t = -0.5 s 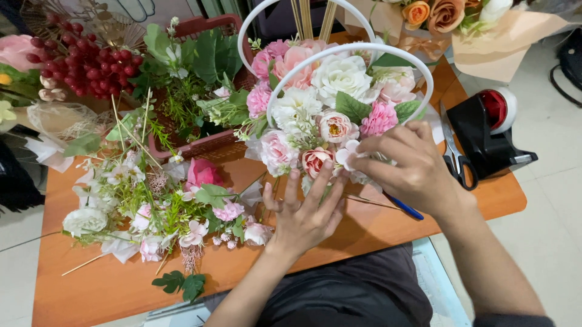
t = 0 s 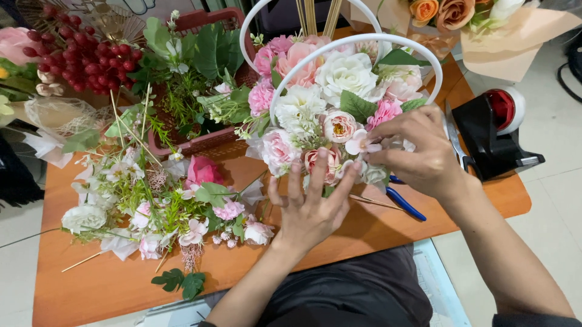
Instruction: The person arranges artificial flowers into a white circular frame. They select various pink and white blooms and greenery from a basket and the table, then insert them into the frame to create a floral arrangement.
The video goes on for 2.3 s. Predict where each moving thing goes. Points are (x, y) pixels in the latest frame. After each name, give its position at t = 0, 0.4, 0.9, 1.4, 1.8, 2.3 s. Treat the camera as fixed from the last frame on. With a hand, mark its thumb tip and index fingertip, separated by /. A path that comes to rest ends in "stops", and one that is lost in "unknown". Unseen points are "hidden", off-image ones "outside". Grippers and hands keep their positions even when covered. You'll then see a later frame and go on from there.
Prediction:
left hand: (339, 188)/(356, 167) (348, 200)/(358, 180) (363, 199)/(357, 165) (364, 212)/(364, 179) (361, 210)/(361, 179) (359, 213)/(359, 183)
right hand: (370, 145)/(369, 164) (406, 156)/(384, 164) (369, 157)/(369, 159) (390, 159)/(376, 164) (359, 154)/(372, 158) (384, 199)/(390, 161)

